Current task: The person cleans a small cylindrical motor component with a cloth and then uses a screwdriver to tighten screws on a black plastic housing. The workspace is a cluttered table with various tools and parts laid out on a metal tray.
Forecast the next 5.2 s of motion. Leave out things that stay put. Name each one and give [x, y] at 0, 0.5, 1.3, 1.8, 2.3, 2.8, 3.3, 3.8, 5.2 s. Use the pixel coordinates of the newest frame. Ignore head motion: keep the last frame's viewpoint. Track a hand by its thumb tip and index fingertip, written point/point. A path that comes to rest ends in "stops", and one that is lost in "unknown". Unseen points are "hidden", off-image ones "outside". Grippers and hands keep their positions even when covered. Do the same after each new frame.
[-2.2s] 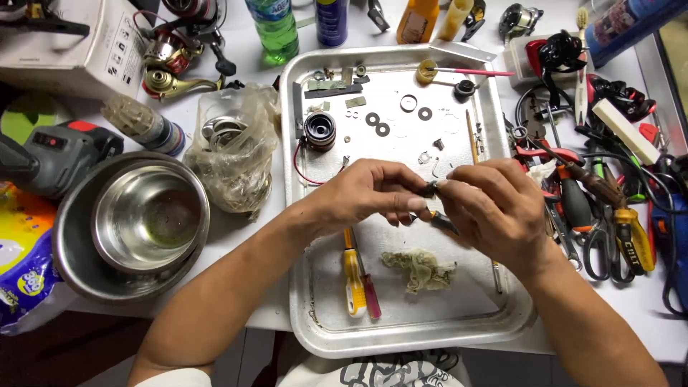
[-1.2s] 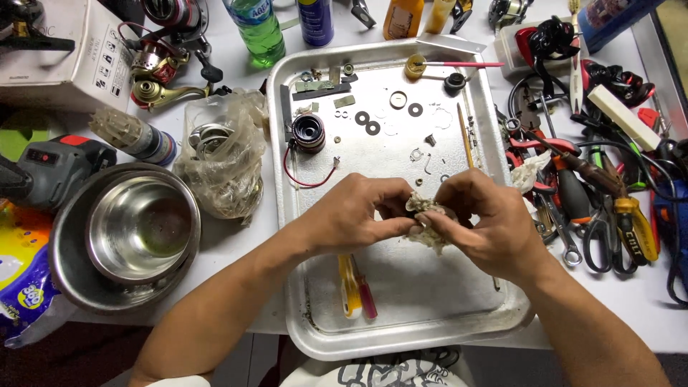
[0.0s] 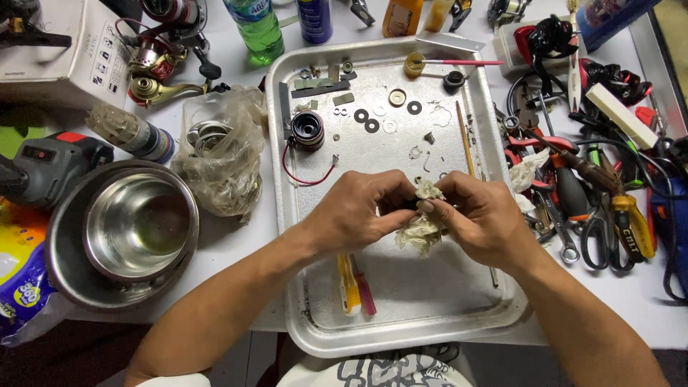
small black plastic reel part: [415, 202] [421, 201] [404, 215] hidden hidden hidden hidden hidden [424, 180]
crumpled stained white cloth: [423, 220] [426, 212] [414, 226] [417, 240] [411, 246] [411, 224] [419, 210] [431, 192] [447, 181]
left hand: [414, 215]/[417, 203] [405, 209]/[411, 199] [402, 221]/[419, 187] [399, 227]/[428, 189] [396, 231]/[430, 188] [398, 215]/[414, 195] [417, 187]/[433, 164] [412, 184]/[416, 135] [411, 191]/[417, 179]
right hand: [424, 204]/[428, 207] [440, 195]/[437, 178] [421, 223]/[417, 216] [427, 235]/[424, 229] [423, 235]/[420, 230] [427, 217]/[420, 204] [428, 196]/[429, 189] [448, 182]/[452, 171] [458, 166]/[457, 150]

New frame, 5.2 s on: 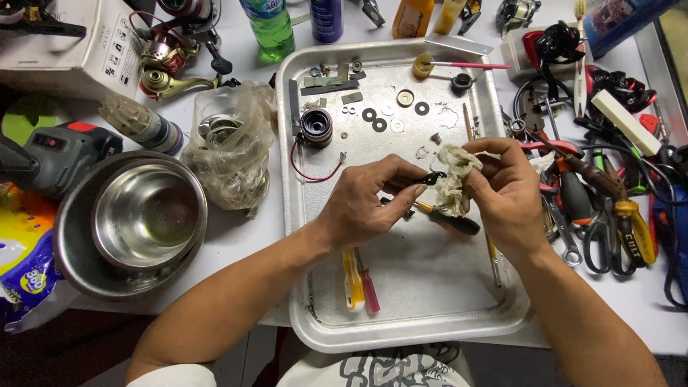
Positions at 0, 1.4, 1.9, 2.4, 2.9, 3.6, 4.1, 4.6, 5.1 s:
small black plastic reel part: [432, 177] hidden [432, 188] [389, 169] stops
crumpled stained white cloth: [455, 180] [433, 207] [431, 201] [458, 199] [423, 249] [429, 227] [439, 210] [442, 229] [468, 210]
black reel spool with green line: [316, 127] [316, 127] [316, 127] [316, 127] [316, 127] [318, 121] [354, 128] [416, 193] [430, 207]
left hand: [419, 188]/[425, 177] [425, 197]/[430, 188] [419, 191]/[428, 181] [385, 174]/[390, 167] [384, 167]/[383, 167] [330, 127]/[320, 90] [365, 143]/[371, 95] [440, 214]/[443, 156] [444, 224]/[452, 191]
right hand: [466, 166]/[465, 149] [447, 199]/[441, 198] [435, 193]/[439, 190] [454, 178]/[457, 185] [413, 239]/[422, 236] [425, 221]/[427, 217] [438, 199]/[434, 190] [438, 200]/[431, 200] [467, 194]/[462, 182]

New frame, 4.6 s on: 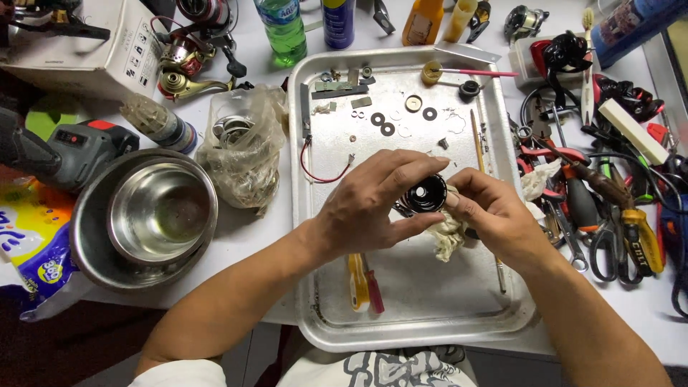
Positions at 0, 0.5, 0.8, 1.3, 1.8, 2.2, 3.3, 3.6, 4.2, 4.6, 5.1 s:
crumpled stained white cloth: [448, 231] [474, 213] [483, 215] [464, 224] [473, 213] [457, 215] [454, 205] [451, 203] [452, 220] stops
black reel spool with green line: [424, 193] [437, 206] [426, 203] [424, 202] [432, 204] [413, 212] [408, 216] [404, 208] [401, 220] [401, 217] [406, 221]
left hand: [446, 214]/[451, 158] [450, 224]/[459, 190] [449, 222]/[466, 213] [446, 216]/[448, 196] [446, 226]/[451, 178] [443, 210]/[443, 205] [434, 199]/[432, 206] [429, 190]/[429, 205] [440, 222]/[440, 217] [435, 203]/[427, 216] [438, 205]/[436, 222]
right hand: [444, 202]/[438, 202] [473, 197]/[469, 185] [506, 190]/[482, 190] [472, 224]/[464, 195] [465, 214]/[470, 196] [456, 208]/[456, 193] [448, 205]/[434, 188] [441, 203]/[436, 183] [456, 211]/[453, 203] [433, 213]/[434, 197] [450, 212]/[443, 195]

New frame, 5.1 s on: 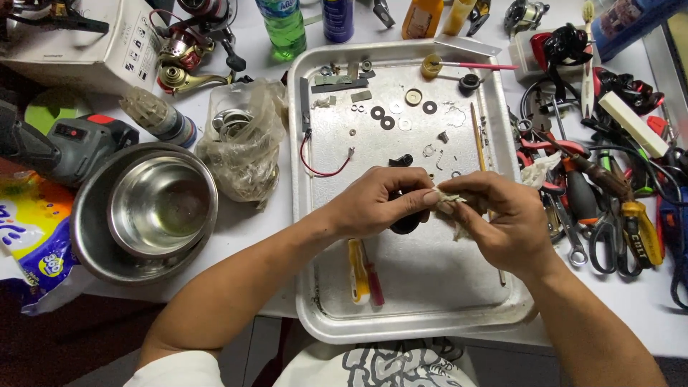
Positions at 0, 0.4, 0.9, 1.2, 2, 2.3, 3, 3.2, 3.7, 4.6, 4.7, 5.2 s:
crumpled stained white cloth: [453, 209] [453, 206] hidden hidden [450, 226] [454, 214] [474, 205] [463, 217] [482, 208] [469, 217] [472, 212] [464, 222]
black reel spool with green line: [405, 212] [403, 212] [409, 226] [410, 219] [426, 201] [425, 185] [439, 184] [444, 190] [448, 181] [451, 183] [452, 183] [447, 194]
left hand: [437, 196]/[436, 213] [437, 197]/[440, 207] [432, 195]/[447, 170] [425, 187]/[433, 152] [413, 159]/[436, 182] [409, 170]/[421, 157] [438, 207]/[435, 167] [442, 212]/[446, 194] [433, 204]/[435, 148] [442, 216]/[434, 146] [450, 222]/[437, 157] [449, 216]/[453, 166]
right hand: [450, 204]/[443, 186] [453, 204]/[445, 194] [418, 217]/[409, 224] [414, 226]/[400, 224] [428, 215]/[429, 204] [431, 219]/[432, 194] [442, 225]/[447, 183] [449, 214]/[452, 190] [445, 214]/[456, 179] [475, 202]/[465, 181] [470, 202]/[467, 176] [473, 200]/[457, 190]

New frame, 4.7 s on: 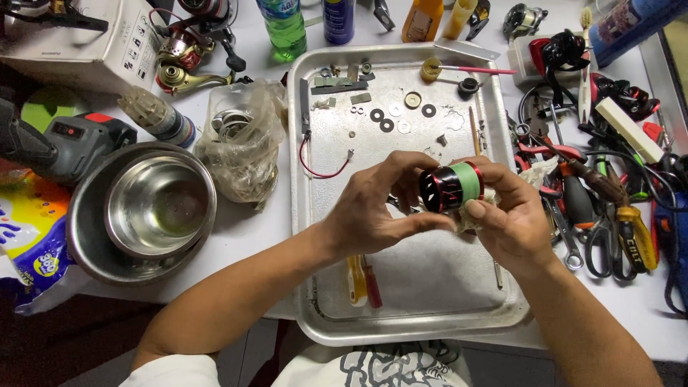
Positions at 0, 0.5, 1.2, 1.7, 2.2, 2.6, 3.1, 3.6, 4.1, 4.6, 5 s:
crumpled stained white cloth: [471, 216] [463, 226] [482, 219] [405, 268] stops
black reel spool with green line: [451, 187] [448, 198] [449, 219] [388, 124] [398, 133] [390, 110] [378, 127] [377, 133] stops
left hand: [450, 225]/[437, 161] [449, 220]/[453, 170] [456, 233]/[466, 203] [393, 144]/[375, 94] [382, 132]/[393, 116] [359, 112]/[367, 98] [309, 84]/[320, 76] [346, 85]/[343, 89] [342, 129]/[346, 125] [348, 131]/[342, 129] [343, 122]/[339, 115]
right hand: [470, 206]/[466, 180] [473, 204]/[456, 194] [519, 181]/[460, 201] [420, 255]/[406, 251] [422, 207]/[456, 123] [386, 137]/[406, 95] [365, 135]/[379, 99] [365, 144]/[373, 109] [392, 158]/[400, 125] [407, 190]/[411, 163] [412, 194]/[417, 166]

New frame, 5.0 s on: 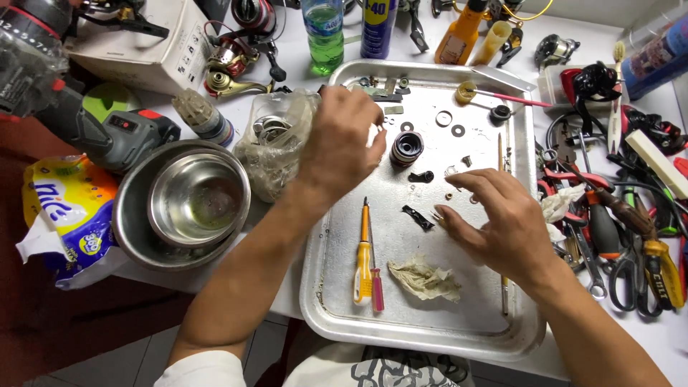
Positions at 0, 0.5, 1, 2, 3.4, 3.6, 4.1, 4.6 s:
crumpled stained white cloth: [425, 278] [425, 278] [425, 278] [442, 246] [430, 293] stops
yellow and white screwdriver: [362, 264] [362, 264] [362, 264] [362, 264] [634, 212] [595, 220] [562, 223] [560, 230]
left hand: [377, 133]/[375, 127] [267, 119]/[255, 116] [272, 121]/[258, 107] [424, 227]/[434, 202] [406, 184]/[399, 181] [401, 180]/[389, 185] [394, 183]/[382, 180] [391, 176]/[380, 172]
right hand: [439, 207]/[446, 181] [435, 225]/[440, 195] [440, 227]/[446, 194] [438, 253]/[438, 241] [618, 216]/[677, 228] [584, 223]/[613, 234] [561, 224]/[572, 224] [453, 246]/[464, 226]

